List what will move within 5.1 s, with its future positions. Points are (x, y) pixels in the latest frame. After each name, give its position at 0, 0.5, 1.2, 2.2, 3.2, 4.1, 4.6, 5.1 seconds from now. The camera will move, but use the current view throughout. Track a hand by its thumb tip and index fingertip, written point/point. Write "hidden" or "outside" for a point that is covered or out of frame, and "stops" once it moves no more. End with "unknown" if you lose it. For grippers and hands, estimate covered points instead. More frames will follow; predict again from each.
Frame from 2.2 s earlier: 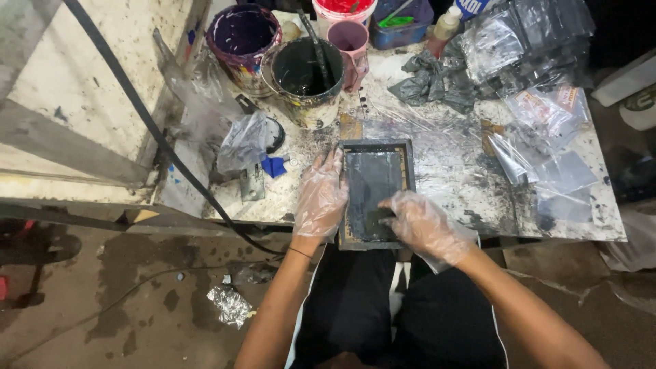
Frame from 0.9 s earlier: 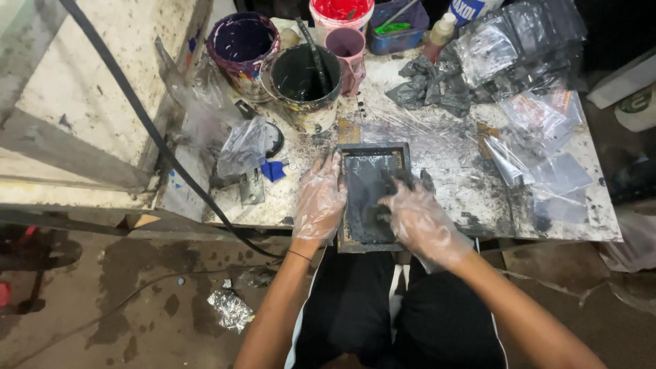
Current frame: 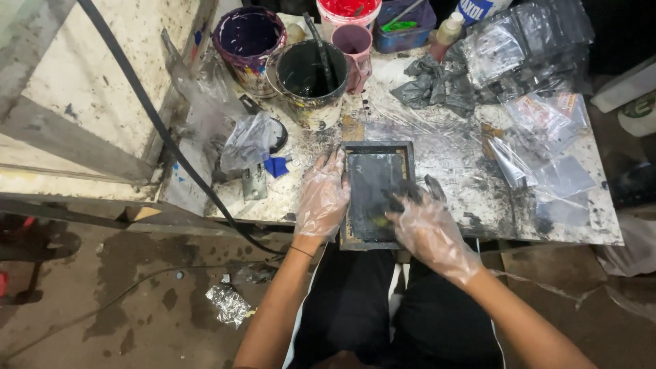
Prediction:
small dark screen-printing frame: (378, 196) (378, 196) (378, 196) (378, 196) (376, 196) (378, 195) (387, 165) (432, 168)
small ink-stained squeegee: (381, 219) (383, 192) (378, 189) (372, 149) (427, 145) stops
left hand: (344, 185)/(342, 154) (344, 185)/(341, 155) (344, 185)/(342, 155) (343, 185)/(340, 155) (340, 171)/(330, 146) (295, 186)/(307, 166) (294, 178)/(310, 156) (306, 171)/(311, 159)
right hand: (406, 220)/(399, 206) (392, 191)/(387, 179) (394, 205)/(392, 184) (384, 153)/(388, 137) (397, 254)/(391, 233) (400, 252)/(390, 242) (443, 207)/(422, 185) (473, 218)/(460, 191)

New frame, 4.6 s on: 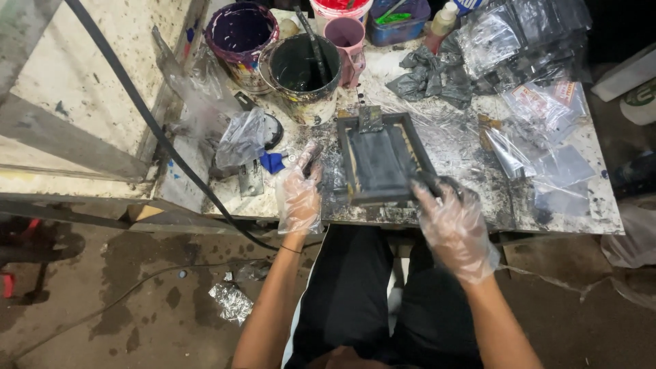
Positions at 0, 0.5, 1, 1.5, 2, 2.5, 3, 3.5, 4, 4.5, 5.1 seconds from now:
small dark screen-printing frame: (384, 157) (429, 159) (423, 187) stops
small ink-stained squeegee: (370, 119) (370, 119) (370, 119) (370, 119) (370, 119) (429, 148) (432, 173) (451, 166) (438, 210) (430, 163) (433, 146)
left hand: (292, 172)/(307, 151) (304, 165)/(309, 152) (304, 175)/(311, 161) (305, 180)/(308, 160) (377, 186)/(366, 153) (381, 247)/(393, 188) stops
right hand: (441, 197)/(419, 175) (471, 208)/(458, 181) (452, 250)/(445, 232) (446, 253)/(439, 236) (444, 196)/(447, 168) (422, 156)/(437, 132) (439, 179)/(447, 168) (455, 184)/(462, 185) (454, 231)/(450, 223) (434, 173)/(449, 175) (449, 174)/(439, 168)

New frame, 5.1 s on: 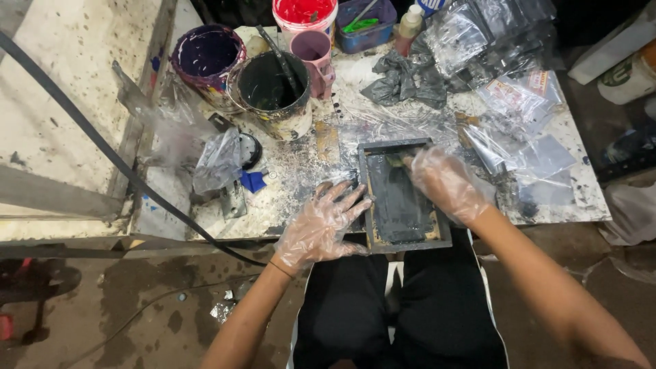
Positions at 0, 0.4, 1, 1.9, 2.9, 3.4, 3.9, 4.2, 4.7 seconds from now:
small ink-stained squeegee: (397, 161) (411, 226) (404, 169) (405, 194) (413, 223) (399, 158) (413, 230) (411, 204) (401, 169)
right hand: (430, 176)/(420, 172) (444, 226)/(435, 208) (419, 172)/(410, 164) (429, 198)/(414, 186) (437, 200)/(432, 187) (408, 145)/(392, 132) (443, 223)/(434, 209) (430, 212)/(415, 197) (419, 177)/(414, 168)

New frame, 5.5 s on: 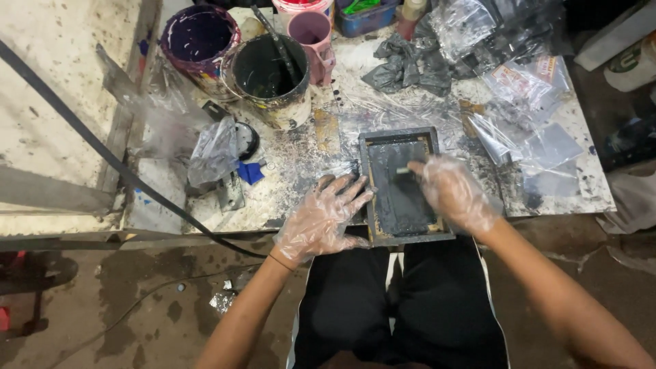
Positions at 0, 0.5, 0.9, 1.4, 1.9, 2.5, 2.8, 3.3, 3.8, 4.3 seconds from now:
small ink-stained squeegee: (404, 174) (406, 166) (413, 223) (400, 149) (408, 178) (415, 188) (402, 157) (409, 220) (399, 153) (488, 142)
right hand: (422, 184)/(417, 182) (425, 174)/(410, 162) (442, 212)/(418, 196) (418, 159)/(400, 141) (427, 185)/(412, 168) (434, 186)/(420, 168) (426, 167)/(413, 150) (449, 208)/(409, 207) (428, 158)/(410, 134) (423, 175)/(412, 146)

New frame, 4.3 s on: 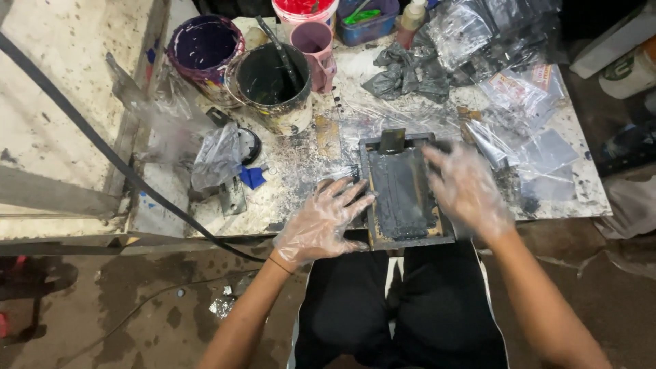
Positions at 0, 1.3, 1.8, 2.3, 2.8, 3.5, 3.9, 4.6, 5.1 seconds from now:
small dark screen-printing frame: (405, 191) (404, 189) (454, 161) (447, 169) (446, 192) (448, 195) (448, 194) stops
small ink-stained squeegee: (392, 141) (392, 141) (392, 141) (392, 141) (392, 141) (392, 141) (392, 141) (392, 141) (441, 142)
left hand: (366, 251)/(374, 195) (332, 197)/(324, 169) (332, 200)/(328, 173) (332, 195)/(329, 177) (331, 195)/(329, 178) (328, 188)/(325, 176) (324, 188)/(323, 170) (313, 190)/(307, 172) (441, 204)/(423, 172)
right hand: (425, 180)/(415, 152) (415, 272)/(414, 233) (483, 220)/(480, 200) (480, 222)/(480, 208) (465, 251)/(466, 245) (467, 251)/(471, 250) (467, 254)/(469, 252) (472, 256)/(476, 221) (452, 153)/(445, 138)

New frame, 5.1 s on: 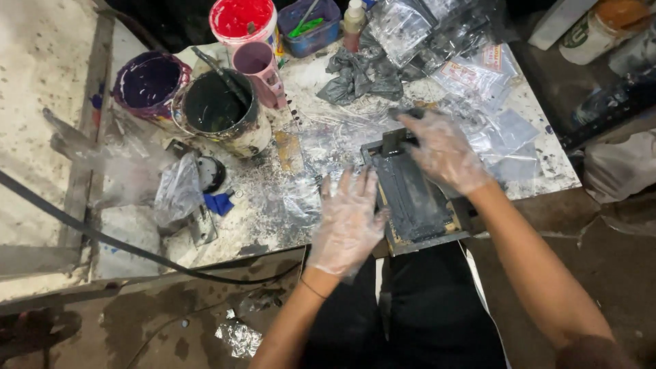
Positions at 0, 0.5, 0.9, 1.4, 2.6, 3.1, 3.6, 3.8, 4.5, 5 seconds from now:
small ink-stained squeegee: (395, 141) (413, 137) (411, 185) (427, 193) (417, 164) (421, 199) (422, 175) (409, 153) (413, 195) (424, 221)
left hand: (392, 207)/(375, 176) (390, 210)/(377, 177) (390, 211)/(377, 178) (391, 214)/(377, 178) (388, 219)/(376, 177) (389, 221)/(376, 177) (389, 223)/(377, 179) (389, 223)/(377, 177) (397, 217)/(375, 178) (396, 218)/(375, 179)
right hand: (414, 149)/(404, 135) (421, 160)/(404, 146) (428, 193)/(409, 184) (443, 203)/(423, 184) (427, 165)/(412, 153) (442, 212)/(425, 198) (436, 171)/(421, 160) (424, 157)/(416, 150) (444, 181)/(409, 177) (458, 196)/(424, 201)

